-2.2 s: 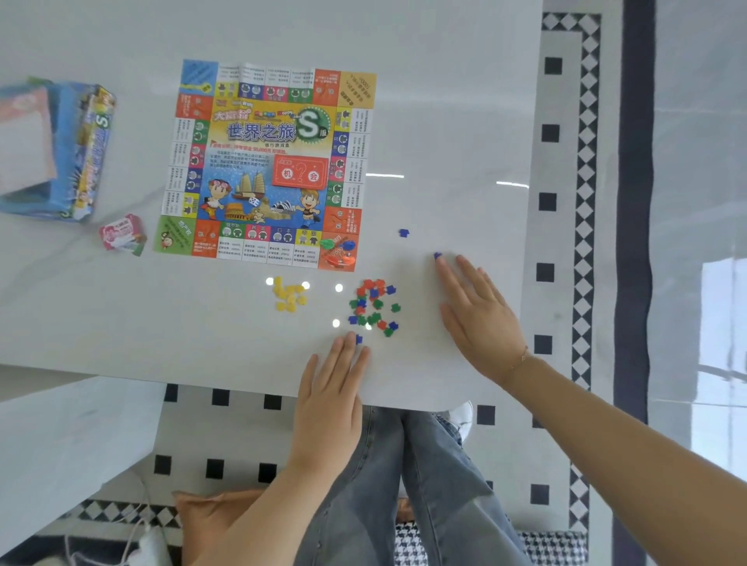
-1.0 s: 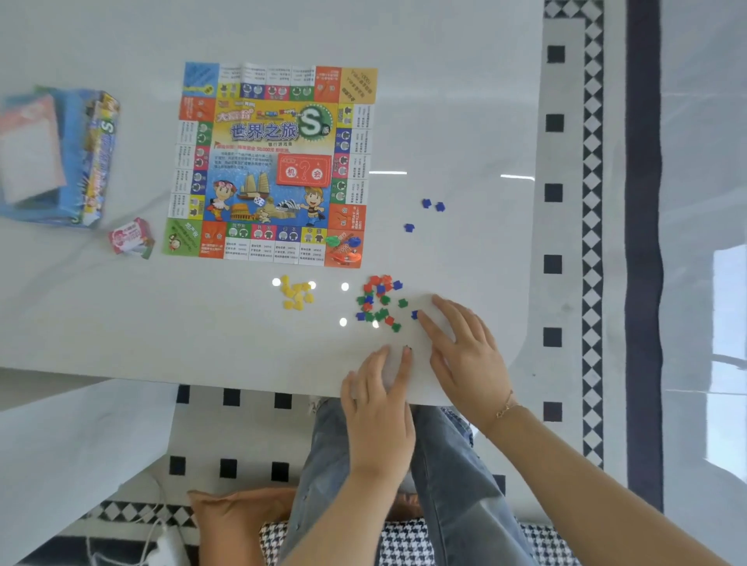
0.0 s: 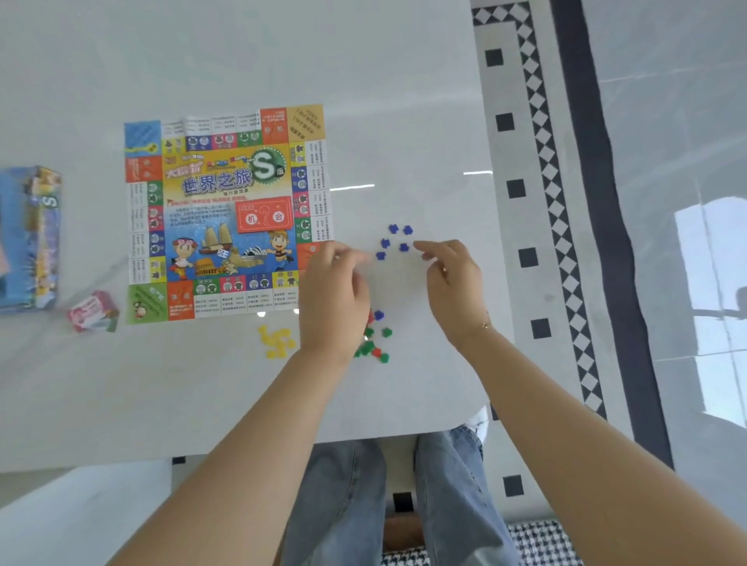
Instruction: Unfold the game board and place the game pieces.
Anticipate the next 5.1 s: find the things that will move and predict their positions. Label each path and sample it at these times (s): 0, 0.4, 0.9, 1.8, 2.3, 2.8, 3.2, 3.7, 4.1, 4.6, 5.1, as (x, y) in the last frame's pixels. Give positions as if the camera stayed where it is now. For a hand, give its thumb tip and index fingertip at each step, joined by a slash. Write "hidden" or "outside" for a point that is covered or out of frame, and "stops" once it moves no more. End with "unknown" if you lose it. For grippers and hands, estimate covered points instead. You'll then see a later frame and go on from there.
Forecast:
blue game piece: (379, 314) (379, 314) (400, 315) (416, 251) stops
blue game piece: (346, 355) (346, 355) (363, 385) (394, 265) stops
blue game piece: (362, 323) (362, 323) (362, 323) (362, 323) (364, 321) (372, 316) (389, 313) (404, 251) (395, 245) stops
blue game piece: (351, 334) (351, 334) (351, 334) (351, 334) (350, 329) (353, 333) (362, 312) (373, 286) (382, 265) stops
left hand: (352, 273)/(365, 257) (343, 351)/(331, 345) (367, 380)/(358, 381) (339, 315)/(340, 314) (352, 333)/(341, 329) (341, 335)/(345, 330) (352, 330)/(349, 333) (353, 311)/(350, 315) (371, 256)/(376, 251) (357, 350)/(339, 344) (343, 350)/(340, 344)
right hand: (443, 267)/(416, 246) (391, 330)/(397, 327) (401, 305)/(415, 316) (410, 309)/(402, 305) (364, 324)/(365, 319) (375, 320)/(369, 312) (383, 322)/(383, 319) (410, 255)/(408, 253) (421, 281)/(415, 277) (382, 323)/(395, 329) (392, 337)/(400, 334)

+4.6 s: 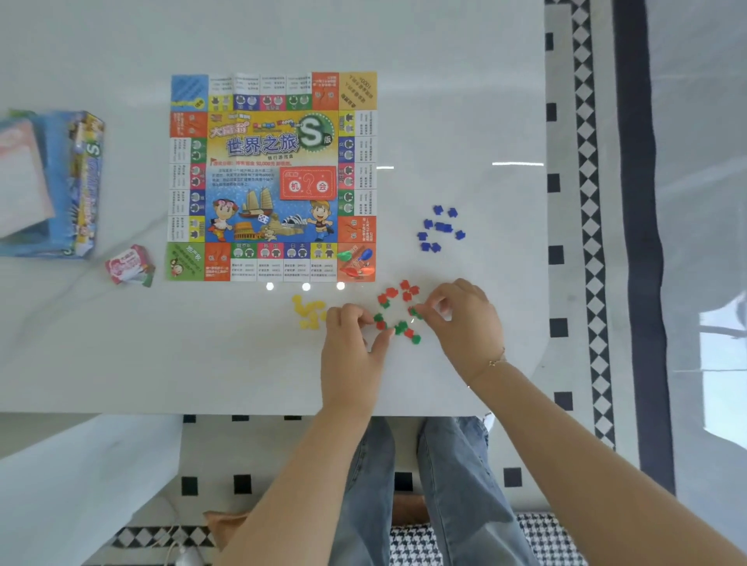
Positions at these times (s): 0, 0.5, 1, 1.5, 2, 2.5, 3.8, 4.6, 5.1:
bunch of green game pieces: (400, 324) (398, 328) (406, 332) (396, 328) (394, 330) (407, 338) (416, 349) (421, 335) (421, 338)
left hand: (390, 329)/(373, 322) (376, 328)/(374, 322) (389, 310)/(387, 309) (372, 325)/(377, 310) (378, 344)/(383, 318) (384, 349)/(395, 315) (402, 380)/(399, 339) (420, 348)/(416, 337) (429, 351)/(413, 345)
right hand: (418, 304)/(429, 312) (426, 320)/(434, 317) (433, 332)/(432, 335) (435, 325)/(417, 299) (428, 356)/(412, 331) (434, 356)/(421, 330) (444, 351)/(429, 321) (433, 325)/(417, 322) (428, 330)/(404, 338)

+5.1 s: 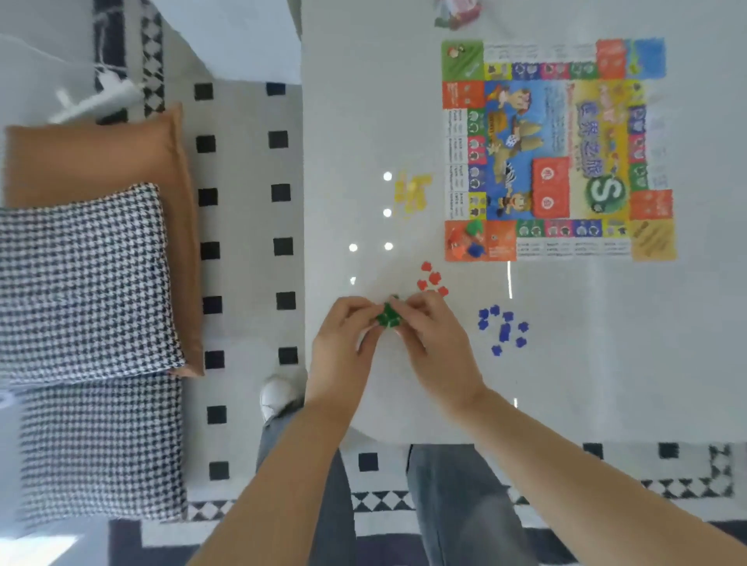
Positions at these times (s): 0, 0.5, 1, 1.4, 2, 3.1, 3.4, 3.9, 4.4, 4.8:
bunch of green game pieces: (389, 316) (396, 333) (480, 399) (579, 371) (709, 240) (722, 142) stops
bunch of red game pieces: (432, 280) (432, 280) (432, 280) (432, 280) (432, 280) (432, 280) (432, 280) (432, 290) stops
left hand: (379, 324)/(384, 308) (388, 344)/(393, 336) (478, 416)/(481, 407) (585, 383)/(585, 380) (726, 241)/(731, 241) (718, 145)/(728, 117) (633, 204)/(647, 172) (425, 302)/(412, 273) (421, 309)/(426, 305) (405, 295)/(404, 295)
right hand: (400, 323)/(390, 298) (406, 338)/(398, 337) (495, 411)/(479, 399) (592, 388)/(579, 374) (731, 250)/(714, 251) outside (700, 207)/(693, 197) (470, 288)/(456, 279) (442, 303)/(434, 295) (446, 298)/(440, 300)

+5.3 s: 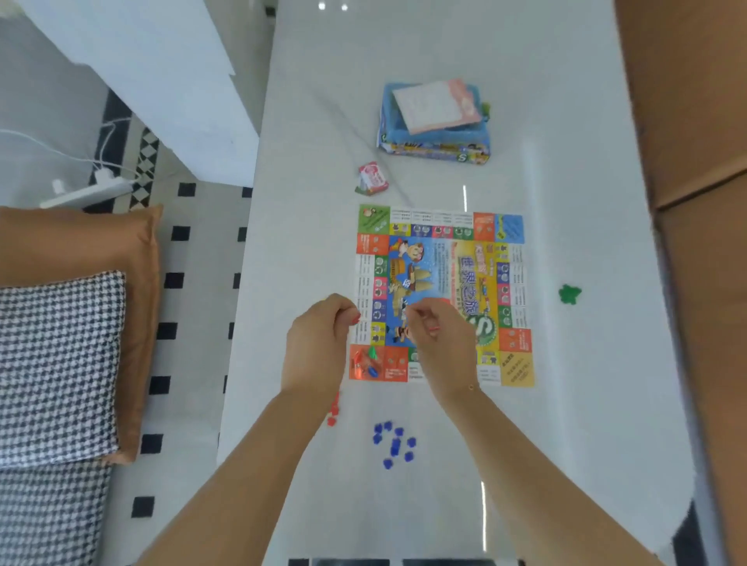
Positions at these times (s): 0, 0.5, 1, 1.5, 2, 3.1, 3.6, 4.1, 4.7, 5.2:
bunch of red game pieces: (334, 410) (334, 410) (334, 410) (334, 410) (334, 410) (339, 397) (328, 399) (328, 399) (314, 401) (304, 405)
pair of red game pieces: (354, 319) (444, 181) (459, 182) stops
left hand: (343, 312)/(352, 324) (442, 170)/(444, 178) (453, 175)/(454, 176) (411, 218)/(413, 209) (328, 407)/(323, 389) (310, 412)/(313, 405) (315, 407)/(315, 400) (309, 393)/(314, 393) (287, 398)/(279, 390) (245, 401)/(249, 391)
right hand: (409, 316)/(402, 315) (474, 183)/(469, 184) (478, 181)/(468, 178) (463, 234)/(453, 226) (355, 400)/(343, 385) (338, 407)/(333, 380) (337, 400)/(336, 397) (334, 401)/(332, 393) (321, 396)/(314, 398) (312, 413)/(305, 394)

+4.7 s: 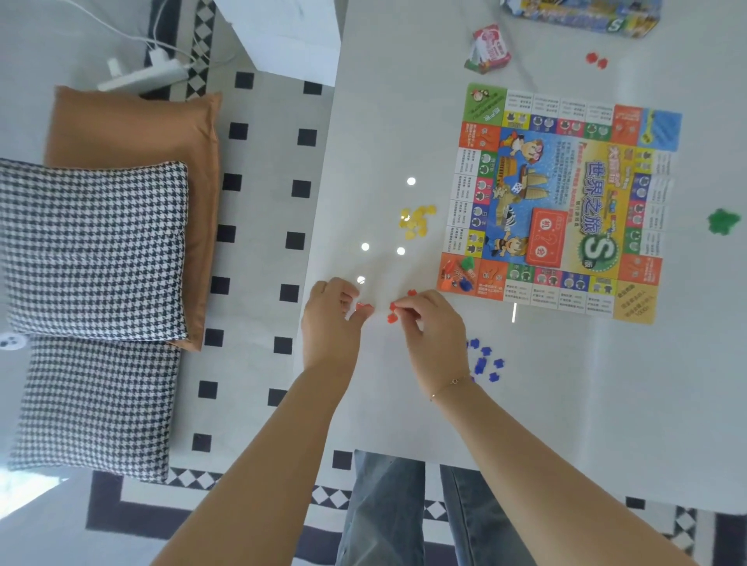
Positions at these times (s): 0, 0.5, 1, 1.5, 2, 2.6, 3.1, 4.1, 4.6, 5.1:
bunch of red game pieces: (394, 312) (384, 315) (363, 310) (336, 313) (325, 317) (304, 306) (314, 306) (296, 301) (267, 296) (363, 190)
left hand: (366, 305)/(359, 295) (324, 302)/(328, 292) (287, 276)/(314, 268) (283, 279)/(309, 266) (285, 274)/(311, 260) (286, 278)/(312, 261) (285, 271)/(312, 255) (284, 276)/(309, 259) (254, 274)/(273, 252) (351, 160)/(346, 189)
right hand: (403, 307)/(395, 309) (391, 323)/(385, 303) (393, 315)/(403, 282) (339, 311)/(344, 278) (331, 291)/(335, 259) (302, 281)/(303, 247) (313, 349)/(334, 306) (327, 337)/(311, 316) (319, 308)/(307, 287) (482, 187)/(450, 174)

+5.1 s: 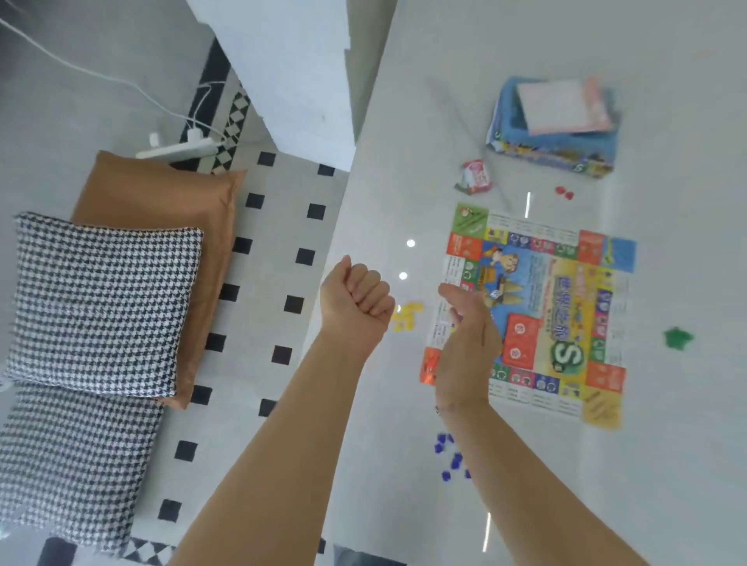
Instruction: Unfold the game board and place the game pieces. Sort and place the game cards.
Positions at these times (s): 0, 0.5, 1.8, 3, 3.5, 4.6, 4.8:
small stack of pink game cards: (474, 176) (474, 176) (485, 172) (486, 170) (477, 176) (530, 177) (554, 247)
bunch of red game pieces: (360, 298) (564, 189) (585, 187) stops
left hand: (352, 266)/(346, 296) (551, 177)/(571, 179) (494, 183)/(488, 159) (549, 192)/(550, 190) (468, 170)/(451, 167) (536, 194)/(542, 179) (563, 263)/(576, 243)
right hand: (462, 304)/(436, 289) (600, 228)/(577, 219) (574, 231)/(578, 225) (598, 214)/(588, 217) (608, 203)/(597, 202) (588, 222)/(581, 209) (606, 239)/(594, 239)

